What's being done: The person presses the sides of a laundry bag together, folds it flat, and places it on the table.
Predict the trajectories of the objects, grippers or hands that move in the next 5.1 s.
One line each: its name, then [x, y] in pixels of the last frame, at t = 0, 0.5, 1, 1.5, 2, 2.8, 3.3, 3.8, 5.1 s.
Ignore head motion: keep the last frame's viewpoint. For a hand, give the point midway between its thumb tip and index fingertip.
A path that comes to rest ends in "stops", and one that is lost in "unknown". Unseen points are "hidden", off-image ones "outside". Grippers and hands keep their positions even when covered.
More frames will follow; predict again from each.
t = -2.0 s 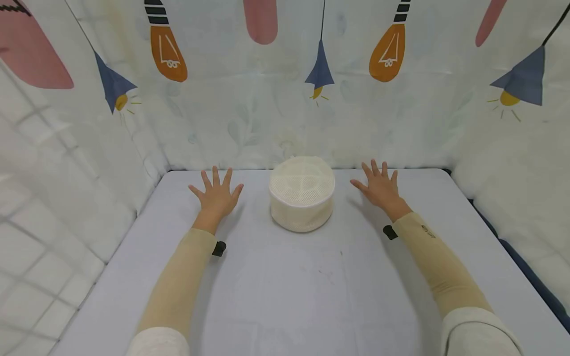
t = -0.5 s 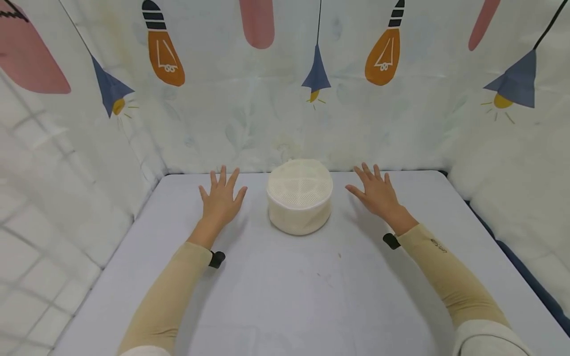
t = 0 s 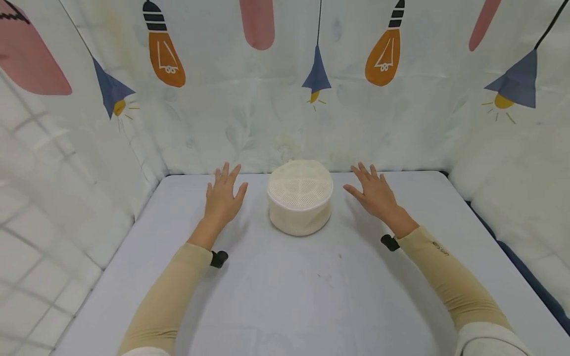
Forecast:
left hand: [233, 174] [235, 172] [240, 172] [245, 173] [248, 174] [256, 177] [260, 180] stops

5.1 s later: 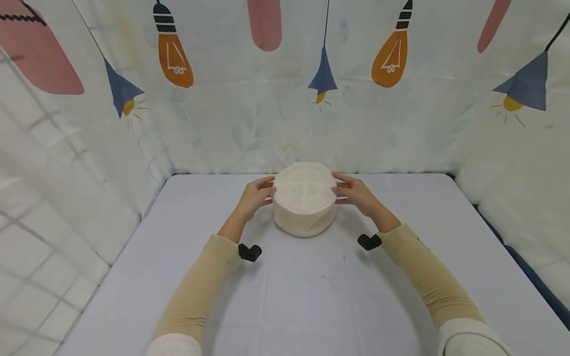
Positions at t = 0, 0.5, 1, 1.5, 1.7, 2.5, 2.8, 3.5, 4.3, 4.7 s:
right hand: [325, 181] [325, 183] [324, 184] [323, 185] [323, 185] [322, 187] [322, 189] stops

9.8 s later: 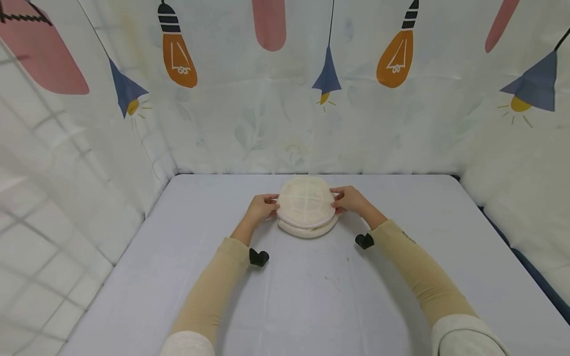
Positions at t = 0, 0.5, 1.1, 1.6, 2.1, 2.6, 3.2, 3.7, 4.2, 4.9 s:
left hand: [270, 202] [268, 203] [270, 199] [278, 200] [288, 201] unknown
right hand: [323, 199] [323, 197] [323, 196] [314, 197] [303, 199] [301, 202] [300, 204] unknown

